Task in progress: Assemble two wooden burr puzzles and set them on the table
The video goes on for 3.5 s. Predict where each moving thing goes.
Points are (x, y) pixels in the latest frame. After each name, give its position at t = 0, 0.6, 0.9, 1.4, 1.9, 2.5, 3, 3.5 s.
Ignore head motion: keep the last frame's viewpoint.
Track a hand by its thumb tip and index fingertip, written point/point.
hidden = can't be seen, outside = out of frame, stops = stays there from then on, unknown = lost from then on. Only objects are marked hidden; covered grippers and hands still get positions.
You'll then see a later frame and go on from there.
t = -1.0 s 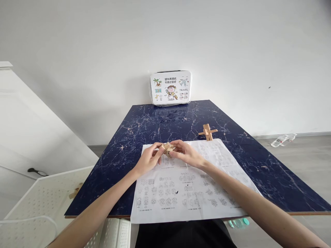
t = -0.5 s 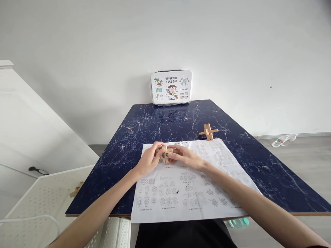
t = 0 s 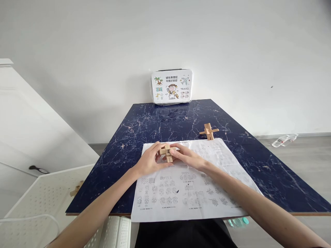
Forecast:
light wooden burr puzzle: (166, 153) (167, 152) (167, 153) (185, 131) (195, 134) stops
left hand: (173, 164)/(171, 146) (172, 164)/(172, 145) (172, 163)/(171, 144) (168, 154)/(166, 138) (166, 154)/(168, 148) (164, 159)/(168, 159) stops
right hand: (171, 149)/(165, 149) (172, 148)/(173, 153) (172, 146)/(178, 161) (188, 130)/(183, 139) (189, 135)/(187, 139) (170, 158)/(172, 162) stops

